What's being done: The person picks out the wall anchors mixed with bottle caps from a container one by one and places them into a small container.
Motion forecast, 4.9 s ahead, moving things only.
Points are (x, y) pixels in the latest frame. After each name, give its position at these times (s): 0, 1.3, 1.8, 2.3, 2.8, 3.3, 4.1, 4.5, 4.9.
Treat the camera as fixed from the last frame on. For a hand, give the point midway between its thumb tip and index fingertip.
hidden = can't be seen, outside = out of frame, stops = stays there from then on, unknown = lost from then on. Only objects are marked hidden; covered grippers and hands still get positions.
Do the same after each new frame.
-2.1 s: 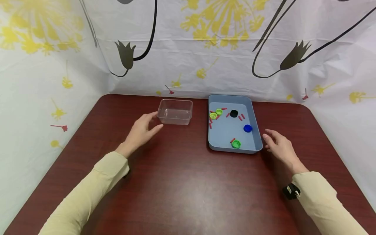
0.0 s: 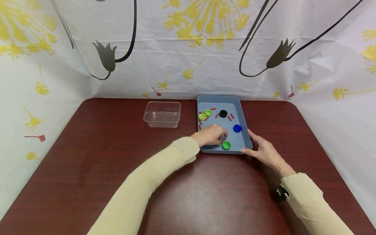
red wall anchor: (223, 141) (217, 128) (179, 108) (167, 111) (166, 113) (167, 115) (168, 120) stops
left hand: (228, 141) (221, 128) (184, 109) (172, 112) (171, 114) (171, 114) (202, 123) (206, 126) (206, 127)

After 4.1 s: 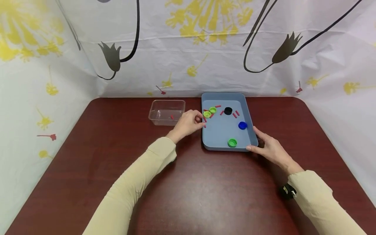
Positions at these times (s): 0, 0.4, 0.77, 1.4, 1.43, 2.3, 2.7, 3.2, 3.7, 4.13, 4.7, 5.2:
red wall anchor: (204, 125) (204, 125) hidden hidden hidden hidden hidden hidden hidden (205, 124) (203, 118) (191, 109)
left hand: (207, 121) (210, 124) (211, 125) (210, 125) (210, 125) (208, 127) (208, 127) (209, 127) (209, 128) (210, 127) (209, 121) (196, 111)

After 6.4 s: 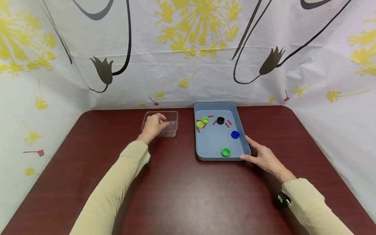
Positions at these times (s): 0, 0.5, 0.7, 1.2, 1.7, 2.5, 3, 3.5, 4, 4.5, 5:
red wall anchor: (164, 121) (174, 129) stops
left hand: (170, 121) (170, 121) (170, 122) (174, 121) (198, 127) (203, 129) stops

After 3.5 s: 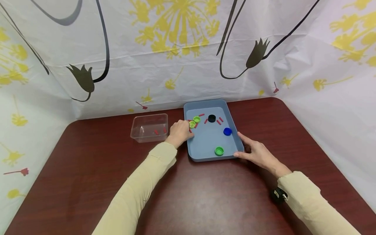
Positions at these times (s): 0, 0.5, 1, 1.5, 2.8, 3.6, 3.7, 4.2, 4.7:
red wall anchor: (190, 131) hidden hidden hidden (193, 126) (167, 120) (162, 121) (156, 125) (156, 126)
left hand: (193, 134) (194, 133) (193, 133) (192, 132) (197, 126) (171, 121) (166, 122) (162, 126) (162, 127)

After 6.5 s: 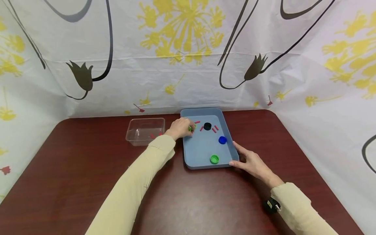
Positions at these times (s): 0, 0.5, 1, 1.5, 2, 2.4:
red wall anchor: (192, 131) (192, 132) (192, 131) (193, 129) (193, 124) (172, 120)
left hand: (197, 132) (197, 132) (196, 133) (199, 131) (197, 125) (177, 121)

